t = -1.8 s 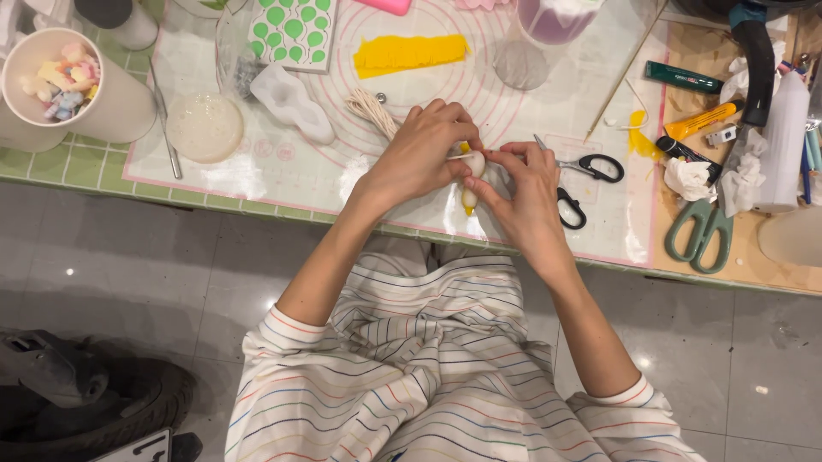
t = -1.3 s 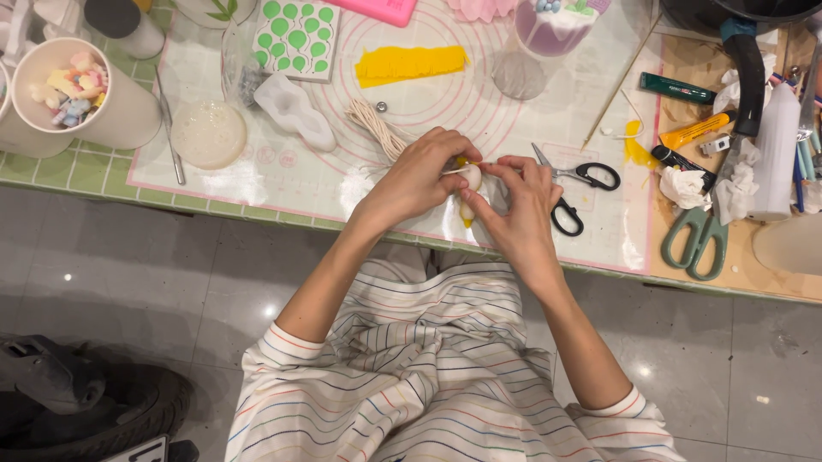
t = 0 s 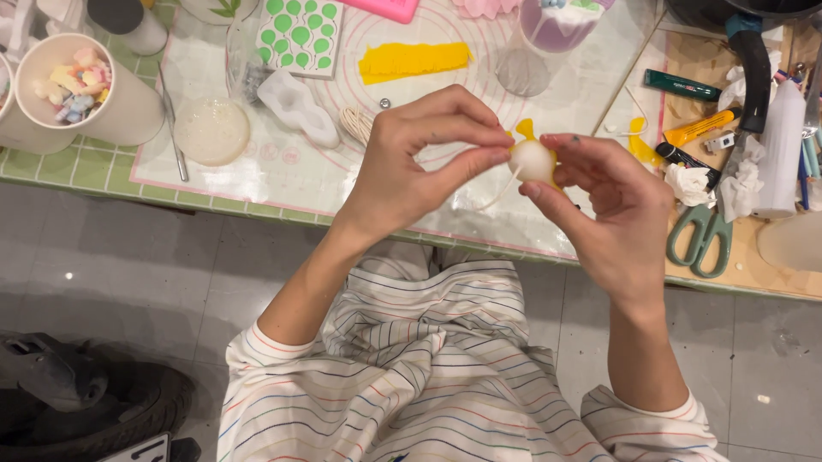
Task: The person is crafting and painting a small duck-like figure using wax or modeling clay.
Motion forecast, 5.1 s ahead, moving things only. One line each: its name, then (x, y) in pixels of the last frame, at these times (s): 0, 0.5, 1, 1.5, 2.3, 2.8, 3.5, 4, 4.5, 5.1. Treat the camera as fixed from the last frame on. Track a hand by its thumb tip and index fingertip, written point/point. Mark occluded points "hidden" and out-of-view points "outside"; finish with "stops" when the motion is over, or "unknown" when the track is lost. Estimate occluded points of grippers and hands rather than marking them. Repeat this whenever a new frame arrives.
white and yellow wax duck figure: (532, 160) (546, 179) (543, 190) (524, 189) (518, 188) (524, 178) (539, 188) (532, 186) (540, 184) (540, 185)
left hand: (500, 159)/(509, 142) (519, 179)/(522, 163) (509, 170)/(532, 147) (525, 174)/(535, 144) (524, 176)/(535, 150) (520, 179)/(524, 126) (533, 185)/(554, 149) (525, 185)/(547, 148) (540, 188)/(557, 158) (541, 192)/(553, 156)
right hand: (530, 190)/(551, 141) (543, 205)/(563, 155) (551, 188)/(539, 149) (538, 186)/(529, 146) (528, 194)/(532, 153) (536, 184)/(543, 127) (569, 160)/(545, 139) (563, 158)/(540, 139) (580, 154)/(550, 136) (579, 158)/(556, 139)

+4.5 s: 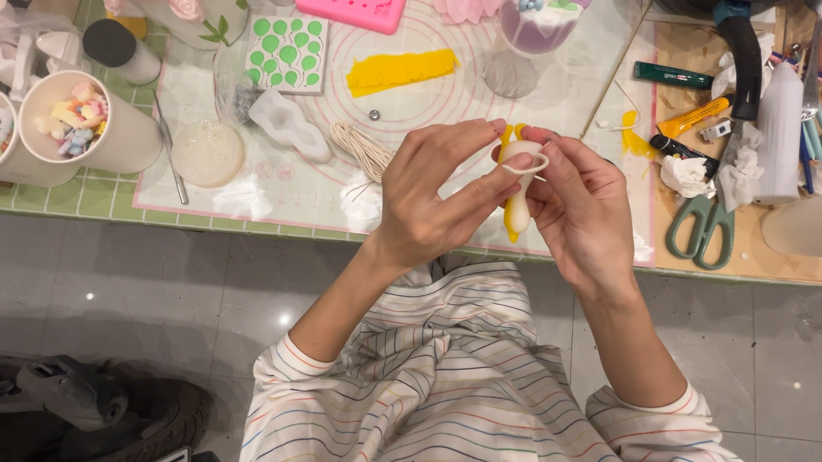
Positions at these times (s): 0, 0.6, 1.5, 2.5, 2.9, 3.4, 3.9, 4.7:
white and yellow wax duck figure: (518, 184) (517, 184) (445, 111) (391, 20) outside outside outside outside
left hand: (516, 187)/(527, 157) (518, 191)/(522, 155) (446, 113)/(441, 55) (381, 13)/outside outside outside outside outside
right hand: (557, 151)/(526, 134) (555, 154)/(533, 137) (464, 83)/(446, 70) (454, 71)/(439, 50) (442, 87)/(416, 81) (438, 91)/(414, 92) (445, 83)/(432, 94) (543, 159)/(535, 142)

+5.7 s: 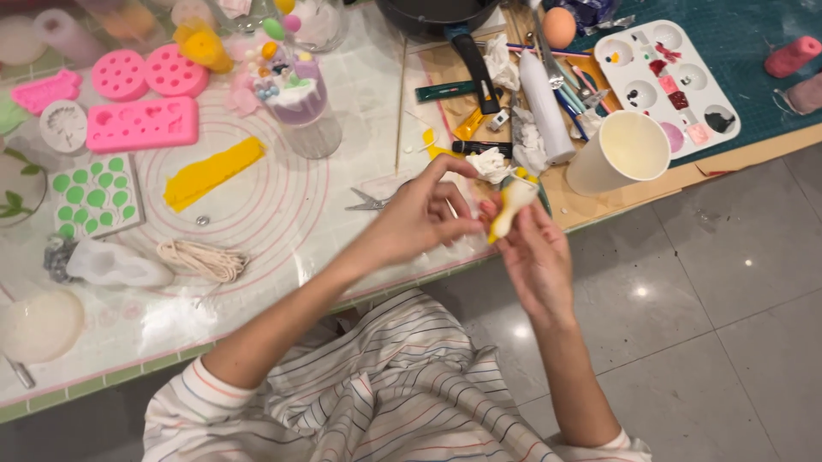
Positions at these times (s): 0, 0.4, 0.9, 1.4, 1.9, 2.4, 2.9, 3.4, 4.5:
white and yellow wax duck figure: (511, 205) (545, 203) (554, 217) (558, 224) (554, 225) (553, 223) (557, 225) (545, 216) (547, 211)
pink-handled dotting tool: hidden hidden hidden hidden outside outside (691, 7) (630, 19) (635, 23)
left hand: (479, 229)/(475, 180) (410, 109)/(393, 131) (520, 152)/(543, 138) (565, 136)/(570, 132) (590, 53)/(581, 61) (601, 79)/(594, 84) (661, 28)/(674, 22) (624, 57)/(617, 49) (649, 19)/(643, 27)
right hand: (524, 209)/(508, 191) (562, 203)/(544, 185) (572, 217)/(554, 199) (578, 225)/(559, 208) (572, 225)/(553, 207) (572, 223)/(553, 206) (577, 224)/(557, 205) (564, 217)/(545, 198) (568, 207)/(541, 193)

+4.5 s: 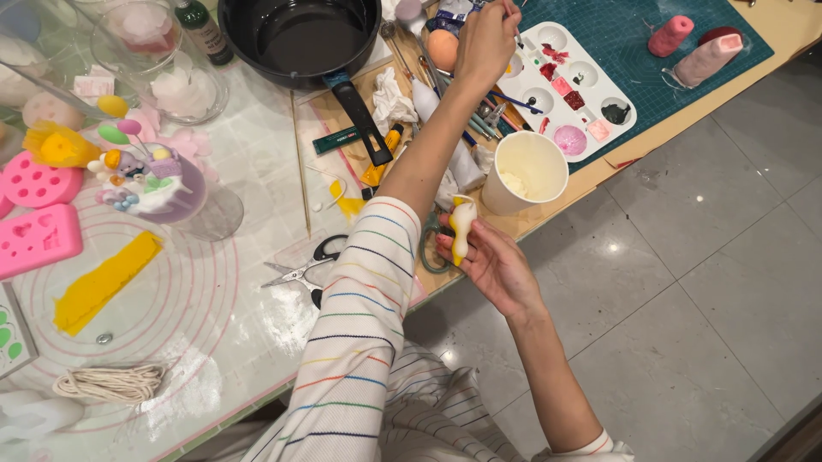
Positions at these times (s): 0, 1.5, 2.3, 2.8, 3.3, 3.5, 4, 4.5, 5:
white and yellow wax duck figure: (461, 228) (306, 310) (300, 301) (301, 298) (300, 299) (300, 299) (301, 300) (303, 298) (305, 292)
pink-handled dotting tool: (509, 13) (139, 413) (209, 417) (210, 414) (213, 412) (215, 411) (220, 409) (216, 408) (191, 401)
left hand: (516, 11)/(513, 18) (148, 408)/(165, 384) (255, 362)/(243, 366) (260, 358)/(247, 362) (260, 357)/(249, 360) (261, 356)/(248, 360) (264, 356)/(251, 360) (265, 354)/(252, 359) (248, 352)/(240, 355)
right hand: (479, 221)/(452, 210) (313, 310)/(285, 301) (305, 297)/(283, 293) (304, 294)/(282, 290) (303, 296)/(282, 290) (303, 295)/(282, 290) (305, 296)/(283, 291) (307, 296)/(286, 289) (310, 289)/(287, 282)

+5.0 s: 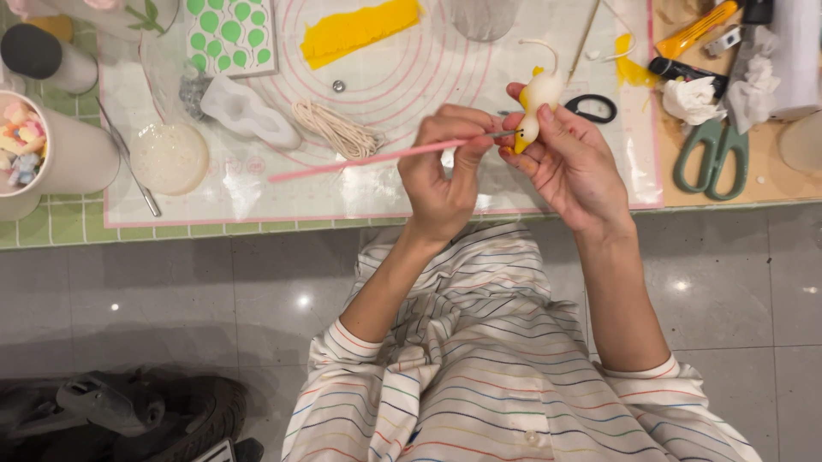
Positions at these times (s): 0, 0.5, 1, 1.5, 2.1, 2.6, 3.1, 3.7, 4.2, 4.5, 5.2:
white and yellow wax duck figure: (536, 109) (574, 125) (599, 131) (613, 145) (609, 149) (498, 106) (454, 104) (457, 103) stops
pink-handled dotting tool: (389, 155) outside outside outside outside (301, 5) (267, 191) (307, 211) (312, 211) (316, 211) (300, 202)
right hand: (552, 108)/(516, 90) (589, 134)/(556, 120) (612, 137)/(586, 109) (623, 148)/(601, 117) (621, 155)/(595, 123) (523, 108)/(483, 91) (471, 100)/(432, 83) (473, 101)/(440, 91) stops

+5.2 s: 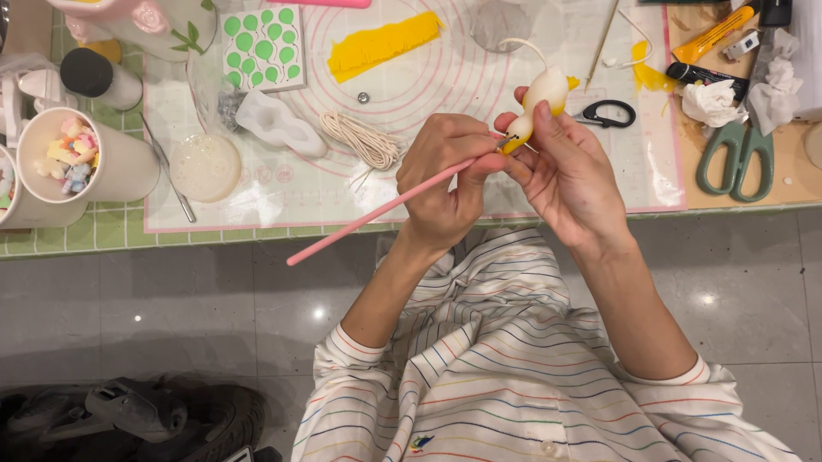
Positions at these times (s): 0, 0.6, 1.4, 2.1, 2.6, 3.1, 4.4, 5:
white and yellow wax duck figure: (537, 109) (530, 117) (564, 108) (567, 110) (568, 111) (567, 115) (566, 113) (605, 125)
pink-handled dotting tool: (399, 200) (321, 107) (398, 214) (418, 213) (421, 211) (418, 211) (419, 211) (408, 91)
left hand: (511, 154)/(491, 142) (412, 114)/(423, 114) (510, 173)/(496, 156) (529, 168)/(511, 152) (531, 168)/(512, 152) (528, 169)/(512, 154) (527, 168)/(510, 155) (422, 118)/(415, 133)
right hand: (552, 107)/(519, 97) (553, 112)/(507, 97) (574, 109)/(549, 89) (577, 112)/(554, 92) (577, 114)/(555, 96) (576, 114)/(554, 97) (575, 115)/(551, 97) (625, 122)/(577, 99)

